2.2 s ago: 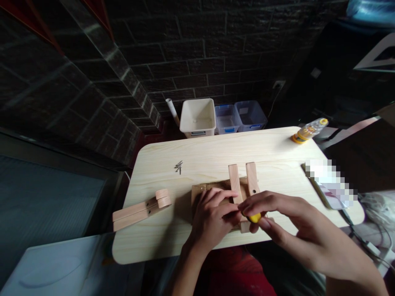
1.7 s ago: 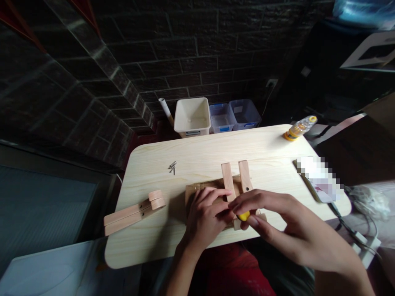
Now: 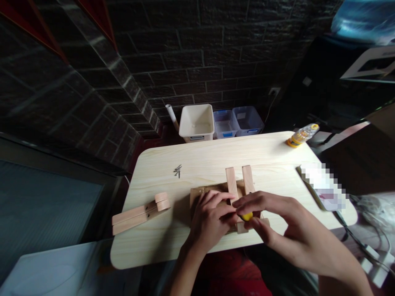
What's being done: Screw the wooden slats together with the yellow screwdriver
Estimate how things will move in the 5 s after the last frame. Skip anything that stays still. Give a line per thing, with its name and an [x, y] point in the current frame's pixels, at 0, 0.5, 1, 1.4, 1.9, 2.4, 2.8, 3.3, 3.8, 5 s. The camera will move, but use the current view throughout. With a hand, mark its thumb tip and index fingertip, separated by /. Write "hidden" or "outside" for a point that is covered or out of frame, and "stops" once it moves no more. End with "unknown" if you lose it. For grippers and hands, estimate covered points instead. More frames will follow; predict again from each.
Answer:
right hand: [252, 225]/[237, 221] [250, 228]/[238, 221] [253, 227]/[238, 217] [255, 225]/[234, 215] [252, 228]/[239, 220] [252, 226]/[236, 222] [248, 233]/[238, 223] [250, 230]/[238, 225] [254, 229]/[241, 222] [250, 227]/[238, 222]

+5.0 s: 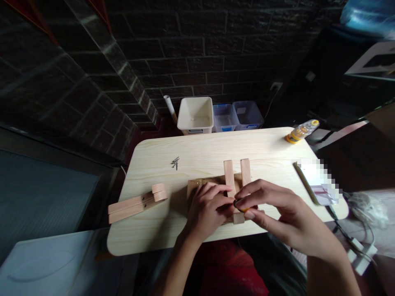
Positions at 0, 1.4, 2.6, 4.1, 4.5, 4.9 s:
yellow and black screwdriver: [243, 208] [246, 207] [249, 202] [251, 211] [246, 209] [247, 215]
right hand: [247, 217]/[234, 212] [251, 217]/[240, 214] [253, 210]/[242, 206] [255, 218]/[243, 214] [253, 219]/[237, 214] [254, 225]/[242, 221]

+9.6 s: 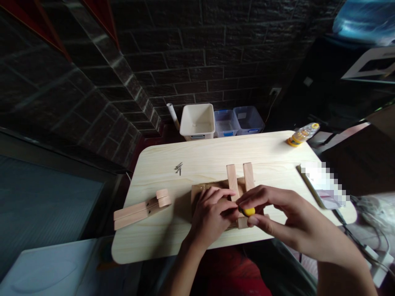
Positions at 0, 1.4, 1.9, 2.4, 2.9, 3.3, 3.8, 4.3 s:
right hand: [250, 221]/[241, 218] [254, 218]/[240, 214] [253, 216]/[242, 211] [255, 218]/[238, 213] [252, 219]/[238, 214] [253, 223]/[242, 223] [256, 221]/[239, 211] [254, 218]/[235, 209]

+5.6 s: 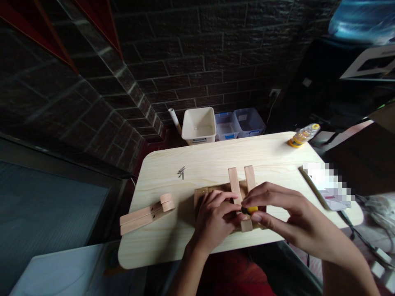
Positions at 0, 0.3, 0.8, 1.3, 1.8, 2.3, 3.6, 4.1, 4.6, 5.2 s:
right hand: [254, 221]/[245, 216] [260, 217]/[241, 208] [257, 223]/[250, 219] [257, 220]/[240, 216] [257, 221]/[245, 218] [259, 218]/[245, 210] [259, 216]/[245, 211] [257, 216]/[245, 209] [255, 218]/[244, 212] [252, 217]/[243, 209]

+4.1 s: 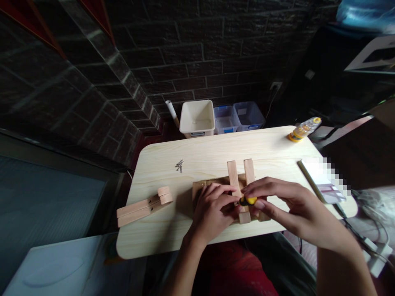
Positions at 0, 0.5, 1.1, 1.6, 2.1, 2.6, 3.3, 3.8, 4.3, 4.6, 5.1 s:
right hand: [257, 208]/[244, 201] [254, 211]/[243, 204] [251, 209]/[242, 201] [253, 209]/[239, 205] [252, 206]/[241, 199] [254, 205]/[242, 204] [253, 207]/[244, 199] [254, 208]/[244, 204] [256, 208]/[246, 201] [251, 211]/[247, 209] [255, 209]/[246, 206]

